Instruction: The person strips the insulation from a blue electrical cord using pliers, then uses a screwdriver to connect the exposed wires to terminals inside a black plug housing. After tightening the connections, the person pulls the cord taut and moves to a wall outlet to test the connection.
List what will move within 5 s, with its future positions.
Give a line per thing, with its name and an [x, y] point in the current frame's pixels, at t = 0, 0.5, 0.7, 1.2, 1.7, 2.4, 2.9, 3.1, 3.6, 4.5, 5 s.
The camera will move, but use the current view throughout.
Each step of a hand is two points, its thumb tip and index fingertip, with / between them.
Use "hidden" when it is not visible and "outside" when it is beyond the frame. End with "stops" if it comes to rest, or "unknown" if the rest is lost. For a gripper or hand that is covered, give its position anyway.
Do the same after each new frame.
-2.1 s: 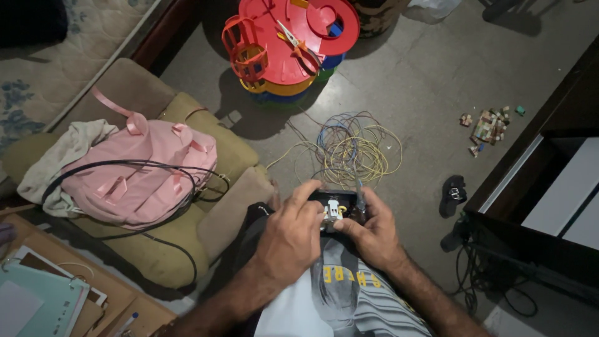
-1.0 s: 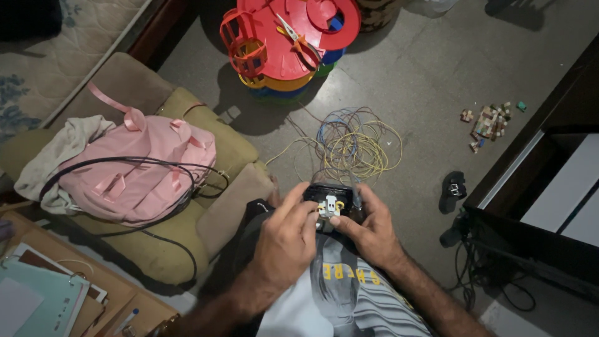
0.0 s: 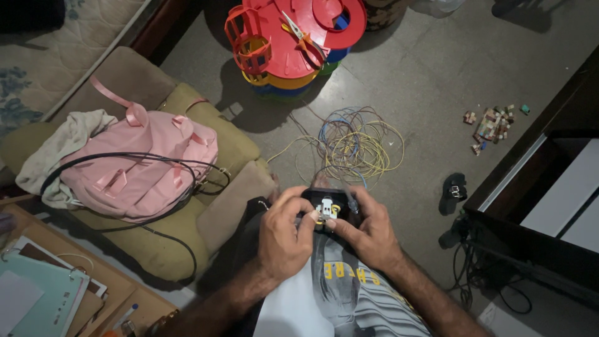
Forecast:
black socket housing with white outlets: [327, 208] [333, 200] [334, 198] [333, 202] [333, 202] [331, 193] [331, 195] [329, 200] [328, 197] [319, 194] [325, 198]
dark-handled screwdriver: [351, 198] [362, 190] [360, 187] [357, 189] [356, 188] [364, 192] [364, 192] [360, 193] [362, 185] [352, 189] [352, 190]
left hand: [311, 212]/[311, 213] [324, 207]/[316, 168] [325, 203]/[327, 186] [319, 206]/[321, 191] [325, 211]/[319, 184] [323, 206]/[320, 196] [325, 206]/[320, 200] [321, 199]/[319, 198] [321, 203]/[313, 174] [311, 188]/[311, 158] [325, 202]/[322, 165]
right hand: [330, 221]/[338, 195] [333, 214]/[340, 189] [333, 211]/[340, 186] [335, 213]/[340, 187] [333, 213]/[338, 187] [339, 204]/[348, 183] [337, 206]/[344, 185] [336, 210]/[343, 189] [334, 203]/[340, 188] [324, 211]/[328, 188] [328, 209]/[329, 190]

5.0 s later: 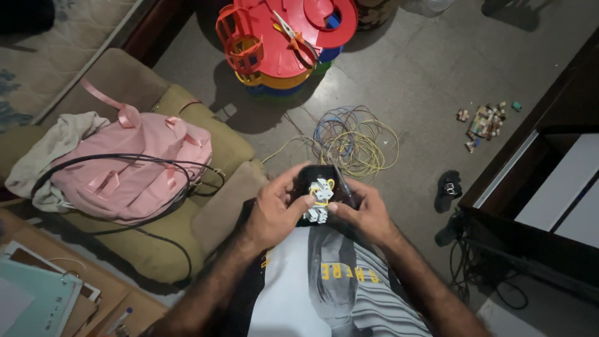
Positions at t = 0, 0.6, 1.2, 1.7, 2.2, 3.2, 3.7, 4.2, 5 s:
dark-handled screwdriver: [343, 186] [351, 191] [345, 197] [342, 192] [344, 185] [352, 172] [336, 180] [340, 191] [333, 184]
left hand: [317, 198]/[313, 161] [306, 203]/[306, 200] [307, 207]/[305, 206] [304, 202]/[302, 202] [312, 203]/[316, 190] [306, 188]/[310, 176] [307, 192]/[313, 174] [315, 196]/[321, 178] [310, 195]/[313, 178]
right hand: [321, 206]/[321, 187] [323, 210]/[330, 195] [326, 213]/[330, 203] [325, 209]/[329, 198] [324, 202]/[326, 186] [330, 181]/[334, 173] [325, 186]/[328, 181] [334, 198]/[333, 190] [330, 193]/[331, 185]

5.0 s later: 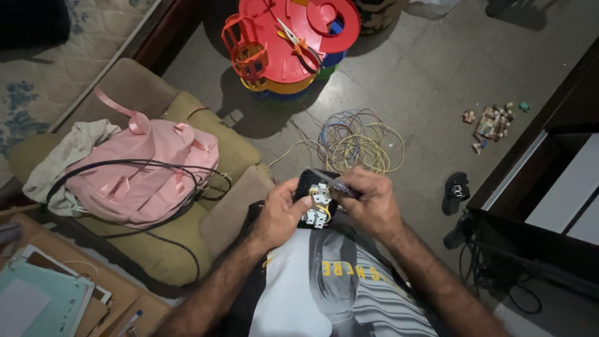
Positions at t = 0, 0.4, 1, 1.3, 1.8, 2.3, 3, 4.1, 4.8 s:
black socket housing with white outlets: [317, 199] [318, 202] [307, 184] [312, 197] [317, 199] [316, 201] [302, 191] stops
dark-handled screwdriver: [337, 185] [329, 197] [376, 171] [366, 182] [360, 181] [356, 188] [375, 187] [363, 200] [353, 205]
blue and brown wire pair: [339, 135] [339, 135] [339, 135] [339, 135] [339, 135] [339, 135] [339, 135] [325, 213] [327, 209]
left hand: [314, 197]/[317, 180] [321, 202]/[325, 182] [301, 183]/[303, 150] [301, 194]/[314, 156] [326, 211]/[323, 162] [325, 215]/[325, 169] [302, 190]/[303, 160] [308, 197]/[307, 171] [310, 203]/[303, 175]
right hand: [333, 194]/[334, 186] [333, 197]/[333, 193] [347, 174]/[356, 190] [333, 190]/[336, 186] [335, 201]/[337, 197] [337, 202]/[336, 197] [348, 190]/[349, 182] [337, 204]/[338, 197] [344, 203]/[333, 191]

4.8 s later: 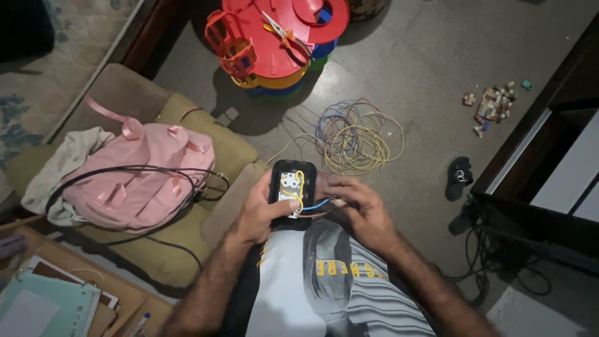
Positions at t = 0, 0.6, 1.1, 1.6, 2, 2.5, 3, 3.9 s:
black socket housing with white outlets: [292, 193] [302, 190] [303, 184] [287, 194] [280, 195] [236, 195] [121, 229] [181, 178]
dark-handled screwdriver: [343, 201] [340, 207] [348, 197] [338, 186] [341, 184] [345, 176] [368, 177] hidden
blue and brown wire pair: [320, 205] [323, 210] [328, 198] [321, 184] [315, 183] [301, 170] [272, 177] hidden
left hand: [299, 201]/[292, 173] [297, 187]/[300, 174] [296, 230]/[280, 154] [292, 189]/[287, 170] [294, 198]/[281, 186] [253, 200]/[241, 178] [134, 226]/[112, 192] [183, 180]/[172, 147]
right hand: [333, 200]/[321, 188] [320, 219]/[323, 209] [325, 208]/[327, 200] [319, 199]/[318, 187] [323, 189]/[325, 190] [337, 183]/[333, 177] [361, 179]/[358, 167] unknown

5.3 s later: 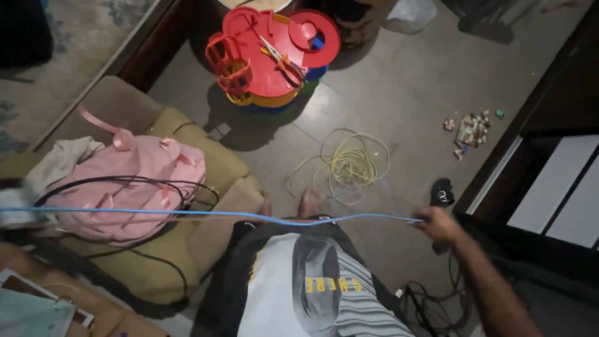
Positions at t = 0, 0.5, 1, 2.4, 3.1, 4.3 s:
black socket housing with white outlets: [14, 208] [139, 219] [198, 224] [199, 208] stops
dark-handled screwdriver: hidden hidden [441, 197] [408, 197] hidden [399, 225]
blue and brown wire pair: [253, 217] [249, 153] [257, 191] [294, 189] [335, 174] [369, 209]
right hand: [412, 224]/[409, 221] [445, 205]/[446, 208] [423, 201]/[426, 203] [402, 201]/[404, 197] [351, 199]/[353, 177] [393, 222]/[394, 229]

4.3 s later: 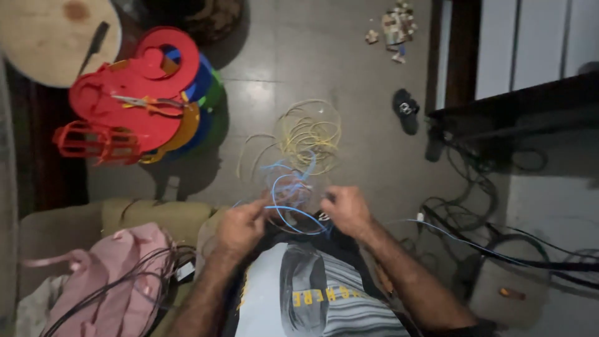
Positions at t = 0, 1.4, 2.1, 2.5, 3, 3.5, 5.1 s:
dark-handled screwdriver: [329, 197] [328, 170] [356, 147] [419, 117] [351, 142] [355, 136] hidden
blue and brown wire pair: [290, 201] [304, 172] [337, 162] [317, 158] [328, 156] [337, 159] hidden
left hand: [265, 212]/[270, 204] [310, 221]/[321, 199] [331, 176]/[335, 175] [300, 171]/[303, 163] [323, 175]/[322, 165] [333, 166]/[326, 172] unknown
right hand: [321, 198]/[328, 202] [327, 179]/[313, 169] [350, 163]/[337, 125] [422, 129]/[421, 101] [339, 151]/[340, 146] [344, 142]/[345, 140] unknown

